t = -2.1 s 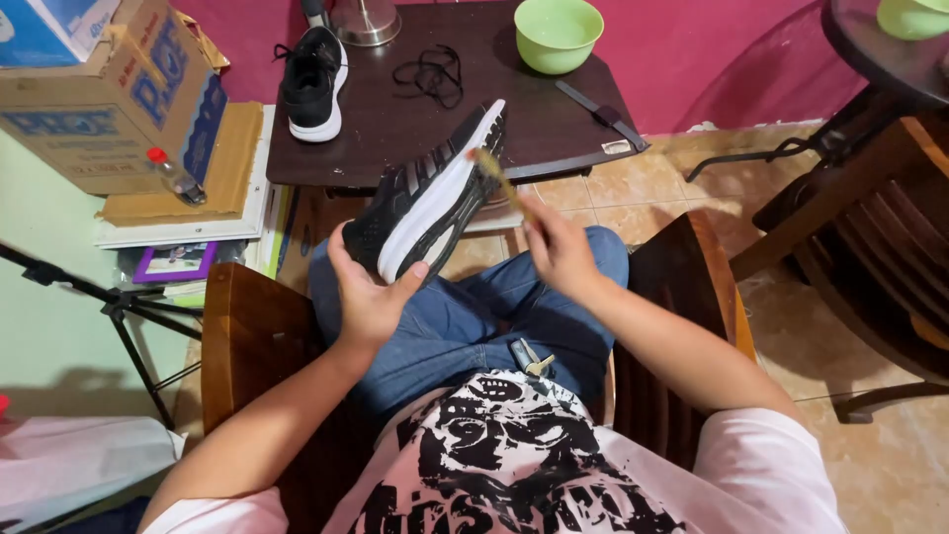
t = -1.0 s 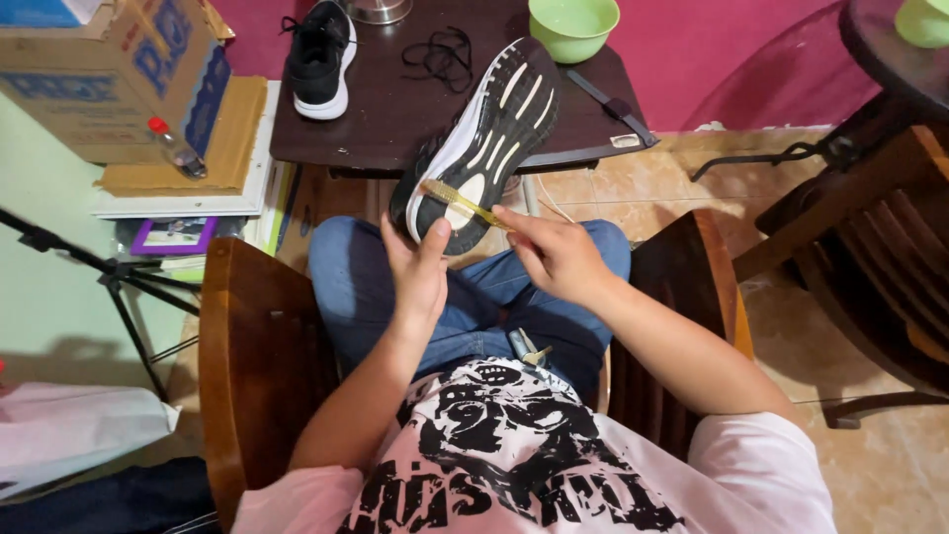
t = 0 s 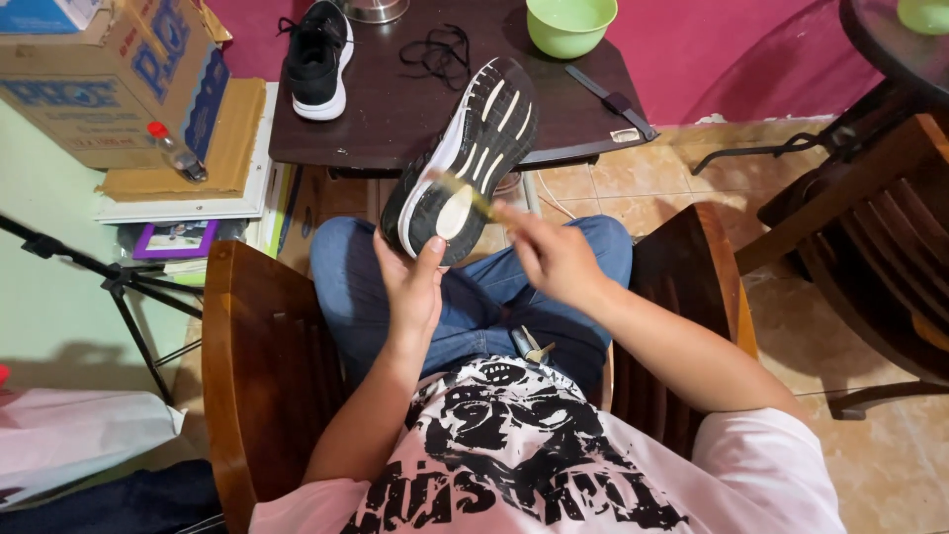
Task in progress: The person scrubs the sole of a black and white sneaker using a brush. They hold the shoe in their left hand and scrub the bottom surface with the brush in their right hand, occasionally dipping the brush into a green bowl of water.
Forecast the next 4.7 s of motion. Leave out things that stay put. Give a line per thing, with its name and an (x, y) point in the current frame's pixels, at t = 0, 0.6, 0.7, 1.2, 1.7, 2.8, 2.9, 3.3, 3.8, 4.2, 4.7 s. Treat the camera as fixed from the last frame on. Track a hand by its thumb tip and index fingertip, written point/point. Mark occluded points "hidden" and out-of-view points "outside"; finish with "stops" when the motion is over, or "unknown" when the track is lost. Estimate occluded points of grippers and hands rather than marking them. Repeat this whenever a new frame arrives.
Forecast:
black and white unlaced sneaker: (464, 163) (456, 165) (466, 166) (449, 156) (459, 164) (455, 174) (453, 174) (446, 186) stops
yellowish toothbrush: (472, 197) (486, 188) (483, 192) (482, 213) (483, 210) (479, 197) (488, 179) (475, 198) (466, 216) stops
left hand: (440, 236)/(387, 210) (467, 246)/(391, 211) (470, 246)/(395, 211) (458, 241)/(379, 207) (464, 246)/(386, 210) (461, 243)/(384, 207) (458, 241)/(381, 209) (448, 230)/(381, 220) stops
right hand: (514, 238)/(497, 211) (520, 231)/(510, 205) (517, 234)/(506, 208) (513, 245)/(504, 224) (511, 249)/(504, 222) (519, 237)/(504, 215) (523, 232)/(509, 202) (508, 242)/(496, 216) (496, 250)/(484, 226) (490, 242)/(474, 219) (487, 248)/(472, 224)

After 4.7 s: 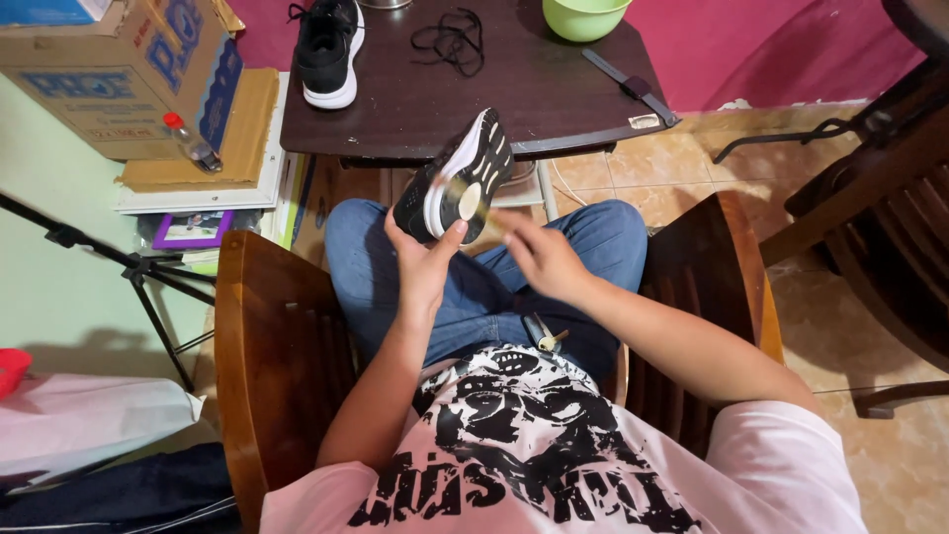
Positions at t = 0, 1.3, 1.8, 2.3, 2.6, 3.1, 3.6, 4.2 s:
yellowish toothbrush: (474, 202) (488, 188) (480, 197) (488, 185) (490, 178) (481, 191) (491, 176) (493, 172)
right hand: (498, 238)/(484, 214) (514, 233)/(502, 202) (504, 233)/(488, 205) (513, 229)/(503, 201) (518, 223)/(508, 196) (507, 229)/(494, 203) (514, 220)/(504, 192) (520, 215)/(510, 188)

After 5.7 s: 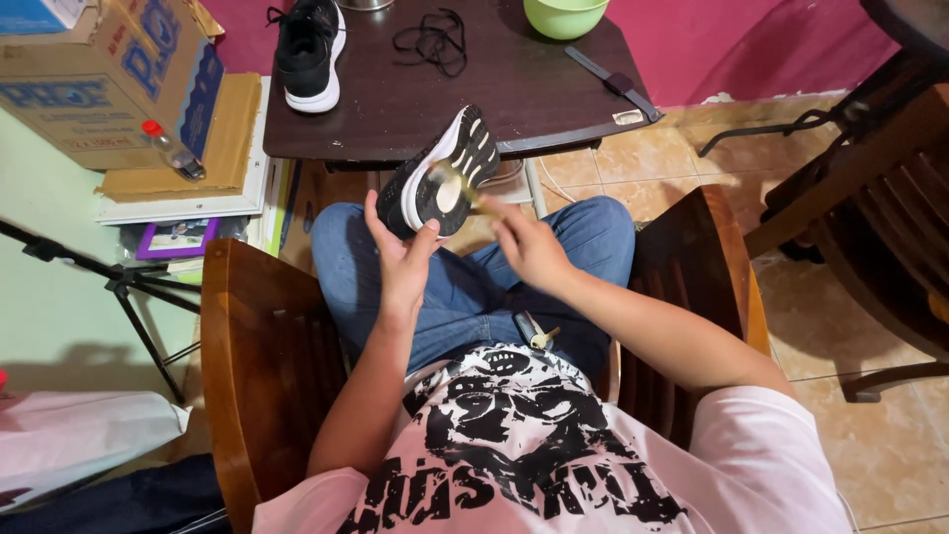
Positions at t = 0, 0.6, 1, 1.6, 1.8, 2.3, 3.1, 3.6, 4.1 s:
black and white unlaced sneaker: (439, 177) (439, 175) (435, 152) (428, 127) (427, 127) (434, 137) (426, 132) stops
yellowish toothbrush: (467, 190) (450, 207) (470, 134) (451, 116) (453, 118) (445, 146) (447, 144) (460, 129) (443, 138)
left hand: (432, 222)/(367, 193) (436, 227)/(369, 190) (427, 178)/(370, 123) (411, 146)/(359, 103) (411, 142)/(356, 104) (421, 162)/(364, 114) (415, 154)/(354, 112) (411, 154)/(356, 114) (424, 157)/(359, 113)
right hand: (495, 228)/(479, 202) (485, 235)/(470, 210) (499, 183)/(487, 152) (474, 167)/(465, 134) (478, 167)/(470, 137) (467, 190)/(459, 161) (460, 193)/(457, 160) (471, 182)/(468, 147) (464, 184)/(455, 153)

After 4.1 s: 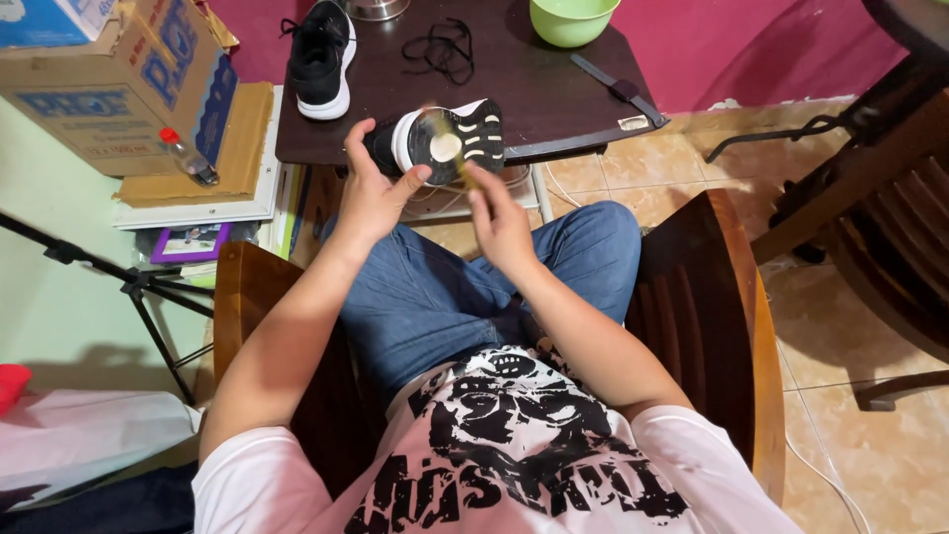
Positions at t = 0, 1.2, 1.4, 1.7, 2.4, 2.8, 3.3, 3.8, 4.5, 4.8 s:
yellowish toothbrush: (454, 147) (465, 138) (460, 146) (465, 140) (462, 145) (468, 143) (459, 152) (437, 171) (463, 144) (471, 133)
right hand: (474, 192)/(466, 161) (487, 189)/(479, 157) (485, 185)/(474, 156) (486, 180)/(479, 152) (476, 193)/(470, 163) (480, 192)/(477, 160) (481, 194)/(470, 166) (471, 208)/(457, 182) (484, 196)/(476, 166) (493, 183)/(484, 150)

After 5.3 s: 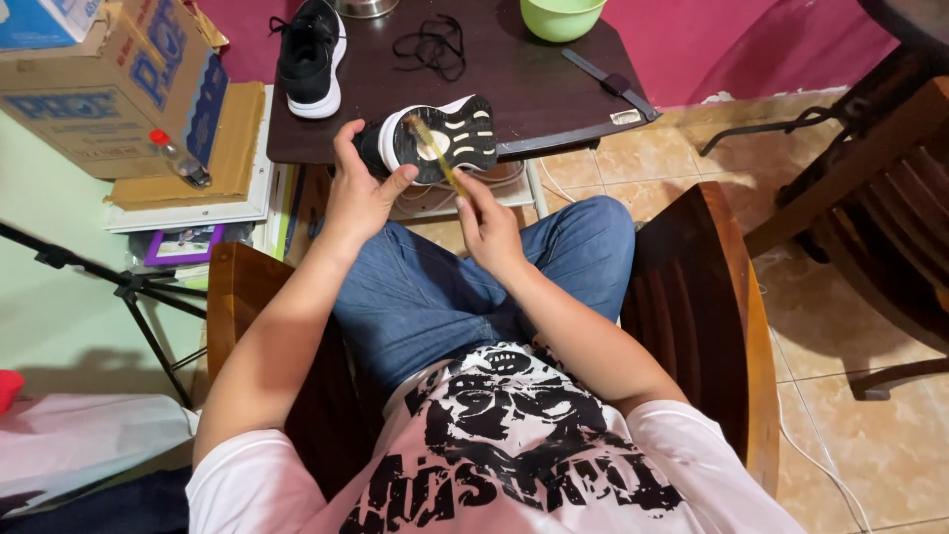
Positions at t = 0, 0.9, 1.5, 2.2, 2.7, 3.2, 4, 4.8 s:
yellowish toothbrush: (439, 156) (456, 132) (450, 131) (440, 142) (442, 124) (465, 131) (463, 152) (473, 144)
left hand: (419, 164)/(361, 124) (412, 164)/(358, 124) (396, 161)/(351, 114) stops
right hand: (458, 202)/(453, 171) (478, 182)/(470, 153) (497, 154)/(475, 135) (485, 152)/(459, 140) (486, 149)/(467, 128) (502, 153)/(483, 132) (501, 170)/(480, 153) (504, 169)/(486, 147)

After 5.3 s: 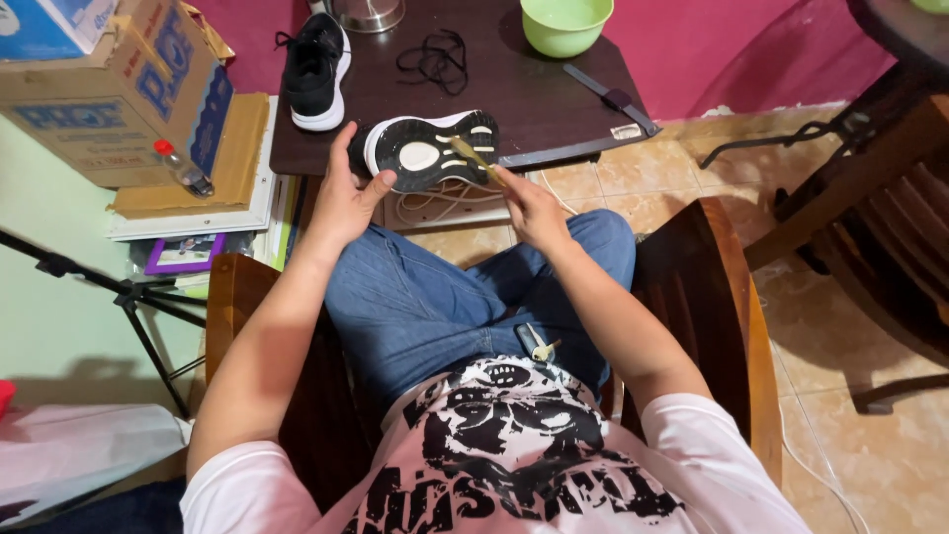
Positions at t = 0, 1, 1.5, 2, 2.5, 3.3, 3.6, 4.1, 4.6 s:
yellowish toothbrush: (480, 162) (493, 155) (473, 163) (496, 137) (477, 143) (489, 135) (497, 165) (497, 159) (505, 156)
right hand: (504, 191)/(493, 167) (514, 190)/(506, 165) (495, 199)/(489, 174) (506, 180)/(504, 152) (489, 185)/(487, 157) (494, 174)/(495, 148) (499, 207)/(500, 181) (498, 202)/(499, 174) (505, 190)/(508, 168)

